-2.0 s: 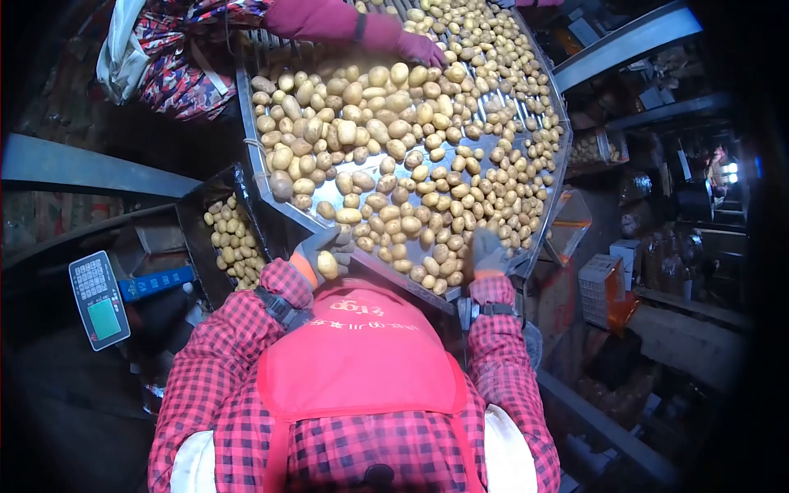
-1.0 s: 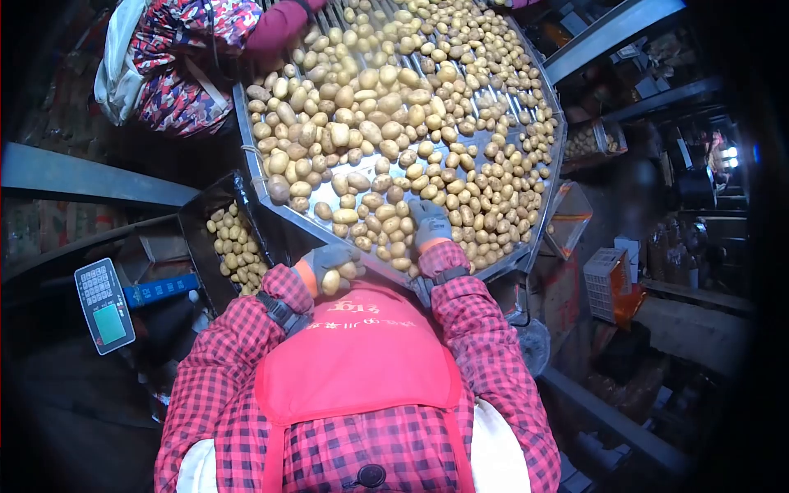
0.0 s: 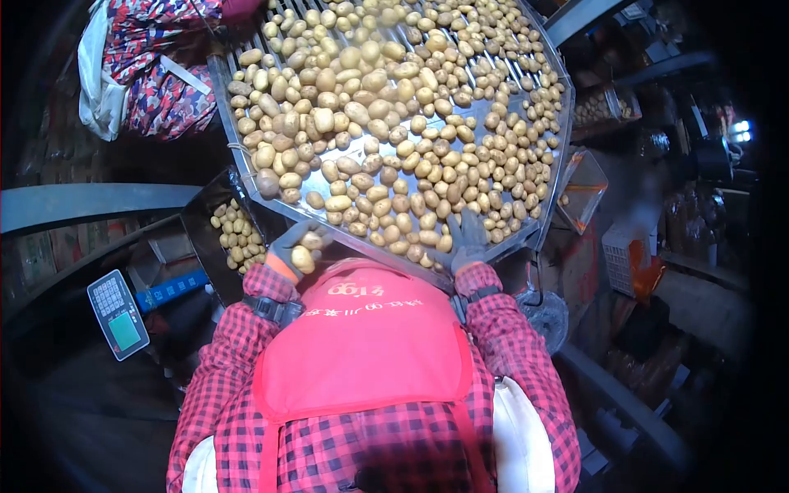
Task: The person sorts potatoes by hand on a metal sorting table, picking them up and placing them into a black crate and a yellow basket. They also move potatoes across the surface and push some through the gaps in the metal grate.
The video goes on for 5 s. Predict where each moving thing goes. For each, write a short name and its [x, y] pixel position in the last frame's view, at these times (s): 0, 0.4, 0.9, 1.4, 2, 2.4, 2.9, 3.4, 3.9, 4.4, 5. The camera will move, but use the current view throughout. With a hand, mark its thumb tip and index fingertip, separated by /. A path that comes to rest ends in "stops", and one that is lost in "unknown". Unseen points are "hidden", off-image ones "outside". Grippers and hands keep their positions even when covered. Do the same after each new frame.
handful of yellow potatoes: [306, 251] [250, 268] hidden hidden hidden hidden hidden hidden hidden hidden hidden
handful of brownish potatoes: hidden hidden hidden hidden [328, 247] [338, 249] [342, 248] [353, 244] [387, 226] [321, 213] [317, 217]
left hand: [304, 235]/[315, 224] [233, 257]/[238, 257] [253, 246]/[262, 241] [300, 226]/[312, 221] [320, 220]/[330, 234] [328, 222]/[346, 229] [334, 221]/[352, 228] [348, 219]/[361, 224] [395, 208]/[402, 200] [319, 192]/[327, 197] [314, 191]/[323, 195]
right hand: [432, 254]/[450, 215] [425, 191]/[436, 171] [407, 240]/[404, 220] [368, 173]/[368, 158] [426, 171]/[448, 140] [476, 174]/[485, 158] [518, 161]/[527, 157] [493, 99]/[504, 82] [444, 169]/[441, 148] [492, 162]/[514, 150] [514, 196]/[526, 182]

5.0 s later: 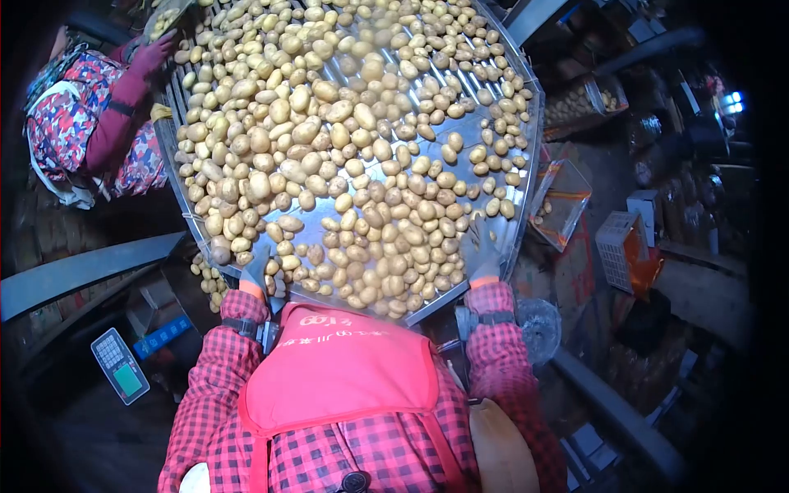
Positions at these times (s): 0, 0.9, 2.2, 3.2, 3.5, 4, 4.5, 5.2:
handful of brownish potatoes: [271, 276] [272, 278] [257, 330] hidden hidden hidden hidden hidden
left hand: [264, 252]/[275, 253] [265, 267]/[270, 250] [239, 309]/[261, 311] [260, 313]/[259, 287] [267, 299]/[263, 282] [269, 285]/[257, 264] [305, 272]/[300, 263] [288, 256]/[280, 255]
right hand: [468, 238]/[482, 219] [505, 172]/[511, 158] [325, 253]/[332, 220] [374, 298]/[388, 276] [296, 304]/[295, 281] [366, 309]/[368, 292] [367, 214]/[380, 179] [456, 192]/[470, 177]

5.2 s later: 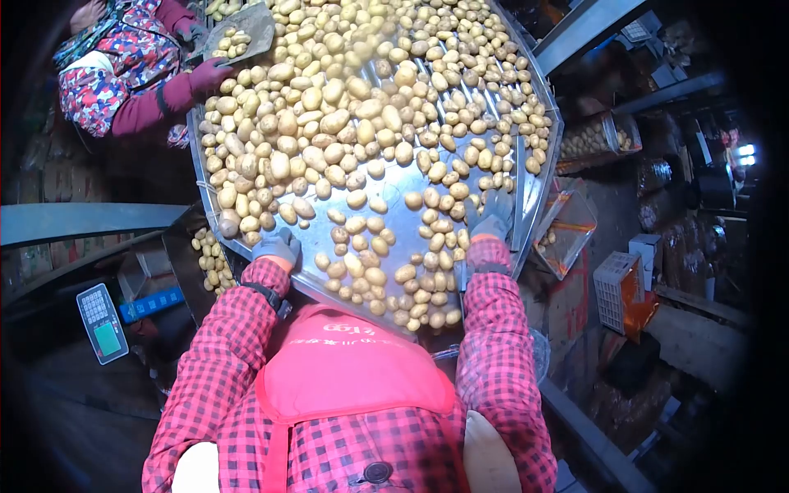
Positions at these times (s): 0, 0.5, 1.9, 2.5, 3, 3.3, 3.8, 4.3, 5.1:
round yellow potato: hidden hidden [335, 162] [335, 162] [335, 163] [340, 179] [348, 204] hidden hidden
handful of yellow potatoes: hidden hidden hidden hidden hidden hidden [297, 279] [218, 299] hidden
left hand: [296, 241]/[287, 239] [297, 240]/[288, 241] [297, 240]/[290, 240] [291, 240]/[288, 235] [308, 234]/[317, 222] [299, 242]/[309, 230] [300, 257]/[314, 255] [199, 281]/[217, 279] [232, 255]/[244, 251]
right hand: [470, 203]/[484, 190] [470, 147]/[484, 132] [342, 256]/[336, 237] [323, 226]/[318, 206] [338, 184]/[332, 167] [336, 182]/[332, 166] [336, 215]/[350, 188] [322, 283]/[323, 250] [446, 268]/[472, 260]

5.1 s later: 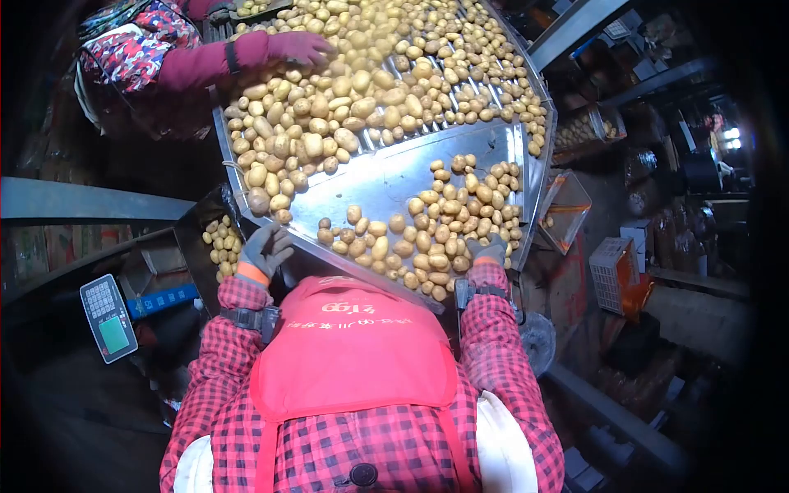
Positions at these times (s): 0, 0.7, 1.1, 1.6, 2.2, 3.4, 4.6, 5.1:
handful of brownish potatoes: hidden hidden hidden [390, 257] [343, 278] [249, 289] hidden hidden
handful of yellow potatoes: hidden hidden hidden hidden hidden [433, 215] [318, 287] [240, 291]
left hand: [266, 228]/[277, 226] [320, 242]/[333, 241] [332, 247]/[347, 247] [352, 234]/[375, 241] [353, 270]/[365, 248] [227, 268]/[246, 260] [302, 261]/[330, 269] [247, 286]/[235, 272]
right hand: [467, 241]/[488, 234] [436, 238]/[439, 232] [426, 243]/[432, 237] [389, 269]/[389, 245] [392, 237]/[394, 214] [425, 224]/[431, 209] [336, 266]/[334, 247] [346, 248]/[343, 241]

